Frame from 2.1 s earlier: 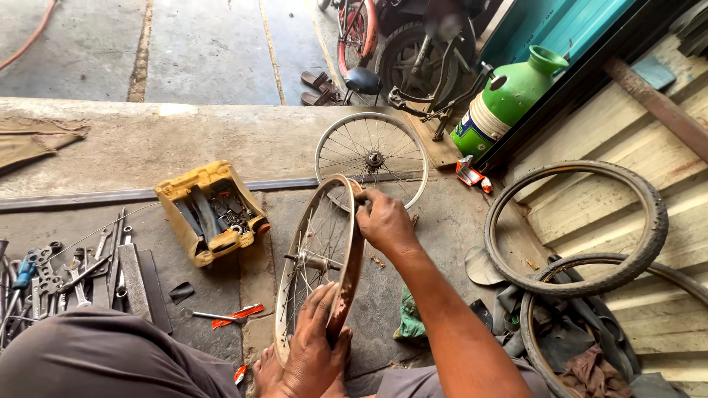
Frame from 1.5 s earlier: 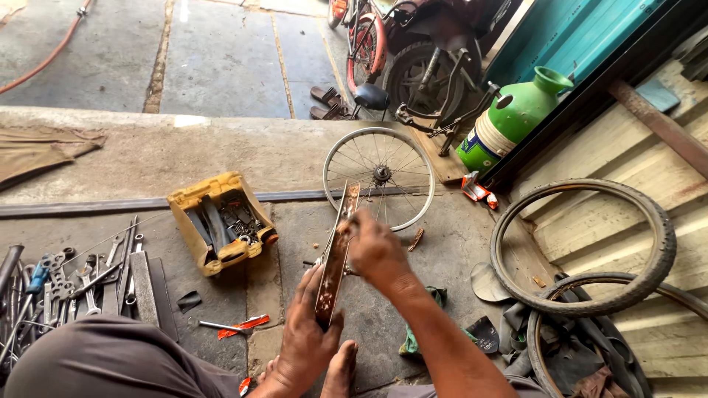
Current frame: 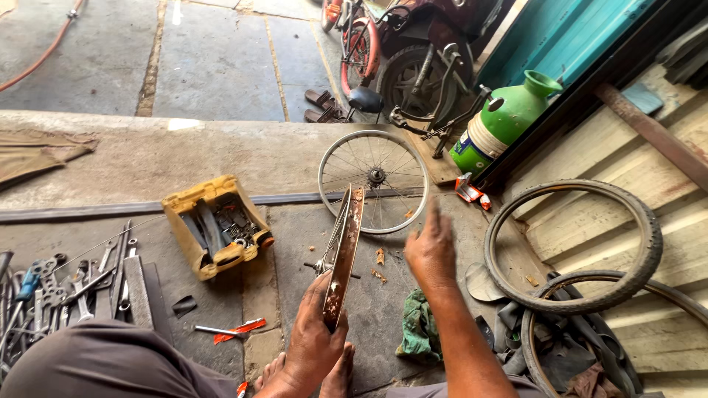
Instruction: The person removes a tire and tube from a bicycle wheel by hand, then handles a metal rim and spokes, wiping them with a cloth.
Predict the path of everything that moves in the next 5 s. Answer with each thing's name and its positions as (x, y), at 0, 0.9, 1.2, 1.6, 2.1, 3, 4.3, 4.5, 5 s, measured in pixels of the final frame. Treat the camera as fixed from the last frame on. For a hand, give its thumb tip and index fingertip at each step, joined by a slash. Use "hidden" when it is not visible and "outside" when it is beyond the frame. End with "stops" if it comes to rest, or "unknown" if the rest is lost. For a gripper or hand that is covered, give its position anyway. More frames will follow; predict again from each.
left hand: (343, 315)/(332, 275) (343, 326)/(330, 276) (344, 332)/(336, 285) (346, 336)/(341, 292) (346, 326)/(337, 283) (350, 331)/(343, 288) stops
right hand: (404, 226)/(416, 213) (343, 282)/(364, 245) (357, 264)/(368, 223) (354, 262)/(358, 251) (379, 293)/(376, 287) (356, 267)/(363, 242) (369, 273)/(374, 242) (361, 274)/(369, 243) (360, 262)/(369, 249)

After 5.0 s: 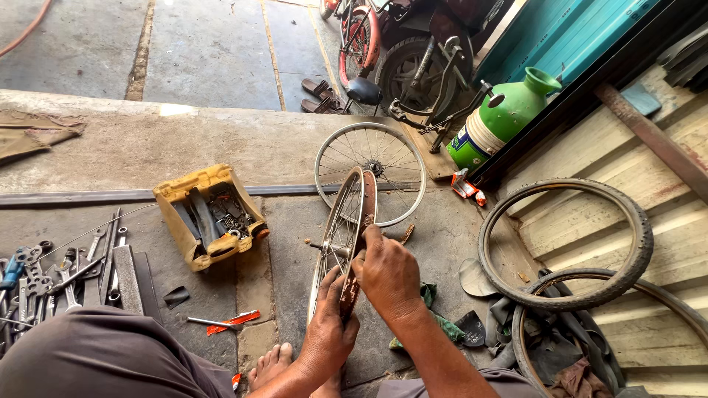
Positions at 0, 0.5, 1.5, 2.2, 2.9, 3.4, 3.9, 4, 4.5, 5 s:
right hand: (359, 253)/(369, 240) (379, 249)/(379, 245) (391, 238)/(396, 231) (361, 257)/(368, 248) (405, 225)/(411, 210) (364, 245)/(371, 244) (436, 207)/(439, 183) (420, 219)/(427, 186) (370, 253)/(375, 245) (379, 250)/(383, 221)

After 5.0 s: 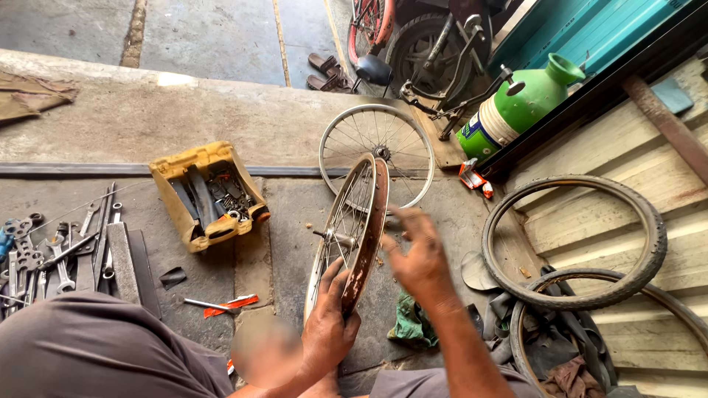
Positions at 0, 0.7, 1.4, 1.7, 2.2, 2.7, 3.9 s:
rusty spoked bicycle wheel: (347, 239) (349, 238) (345, 231) (340, 236) (336, 236) (355, 232) (327, 261)
metal tire lever: (208, 306) (208, 306) (208, 306) (190, 294) (245, 207) (431, 183) (441, 222)
left hand: (350, 314)/(348, 269) (350, 312)/(349, 267) (255, 239)/(242, 240) (209, 301)/(193, 311) (245, 222)/(240, 220) (344, 268)/(322, 225) (340, 246)/(325, 224)
right hand: (389, 239)/(394, 210) (362, 252)/(371, 227) (382, 181)/(378, 179) (364, 186)/(362, 183) (348, 174)/(343, 172) (387, 175)/(367, 180) (401, 228)/(395, 229)

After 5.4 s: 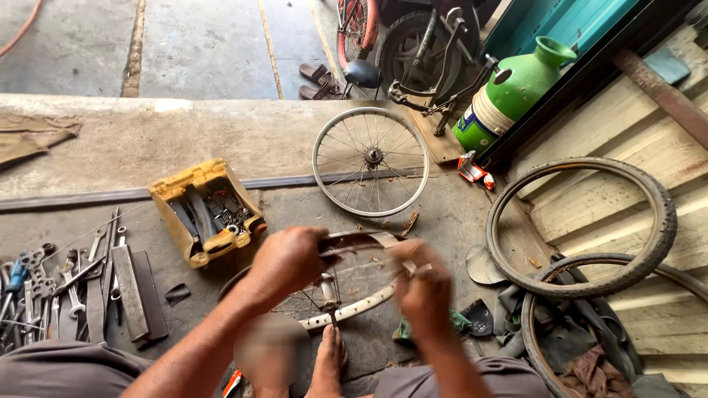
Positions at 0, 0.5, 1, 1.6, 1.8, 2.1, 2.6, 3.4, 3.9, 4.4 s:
rusty spoked bicycle wheel: (323, 281) (318, 265) (294, 262) (298, 295) (307, 295) (314, 293) (318, 294) (318, 289) (321, 293) (322, 294)
metal tire lever: (400, 260) (426, 253) (383, 268) (361, 290) (377, 305) (375, 291) (375, 278) (388, 293) (392, 299) (371, 247)
left hand: (337, 259)/(326, 252) (319, 239)/(300, 217) (309, 241)/(300, 216) (326, 208)/(299, 231) (342, 210)/(317, 233) (356, 211)/(332, 232) (363, 212)/(346, 229) (342, 192)/(326, 218) (345, 200)/(334, 220) (344, 204)/(335, 226)
right hand: (393, 256)/(394, 254) (423, 279)/(418, 256) (389, 281)/(383, 262) (371, 296)/(362, 281) (392, 319)/(385, 301) (392, 314)/(389, 293) (388, 292)/(385, 278) (401, 329)/(391, 295) (394, 321)/(393, 297) (387, 270)/(379, 249)

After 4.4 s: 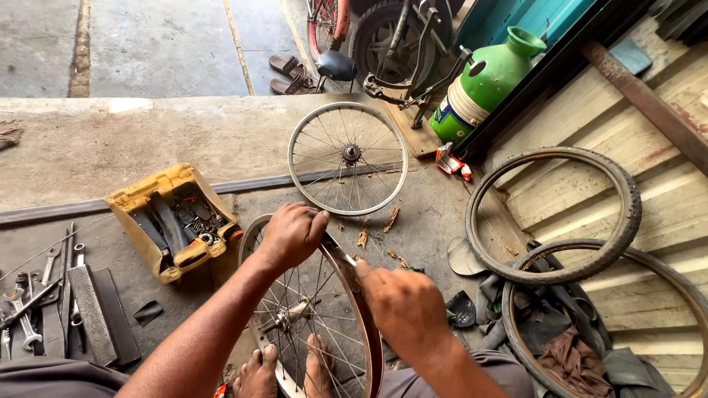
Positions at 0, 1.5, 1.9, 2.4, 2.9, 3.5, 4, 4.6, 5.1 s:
metal tire lever: (354, 264) (373, 317) (376, 319) (371, 327) (361, 300) (393, 303) (365, 290) (360, 304) (365, 319)
left hand: (324, 214)/(316, 237) (324, 217)/(316, 236) (324, 217)/(315, 230) (313, 210)/(308, 229) (307, 212)/(300, 231) (303, 207)/(297, 227) (305, 207)/(299, 230) stops
right hand: (371, 284)/(363, 262) (380, 348)/(379, 313) (381, 351)/(382, 316) (377, 349)/(376, 314) (366, 328)/(370, 299) (387, 297)/(387, 286) (376, 308)/(370, 292) (367, 336)/(366, 311) (369, 340)/(366, 313)

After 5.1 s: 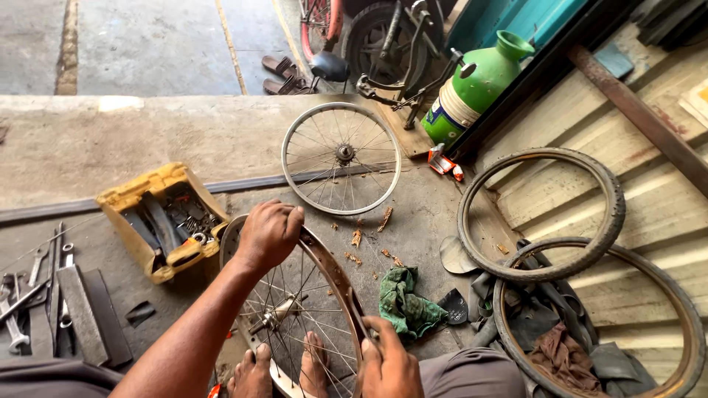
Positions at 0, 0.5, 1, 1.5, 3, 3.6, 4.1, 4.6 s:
rusty spoked bicycle wheel: (291, 310) (290, 310) (292, 310) (290, 308) (340, 288) (254, 261) (232, 270) (325, 295)
metal tire lever: (361, 316) (365, 330) outside (367, 323) hidden (363, 303) hidden hidden
left hand: (300, 210)/(294, 233) (296, 210)/(292, 231) (289, 205)/(287, 222) (286, 202)/(277, 225) (288, 229)/(289, 237) (354, 262)/(340, 263) (317, 283)/(304, 282) (265, 292)/(260, 255)
right hand: (366, 337)/(362, 310) (377, 350)/(369, 329) (396, 394)/(391, 380) (369, 330)/(367, 325) (405, 314)/(414, 293) (350, 321)/(365, 276) (316, 317)/(329, 290) (389, 313)/(401, 302)

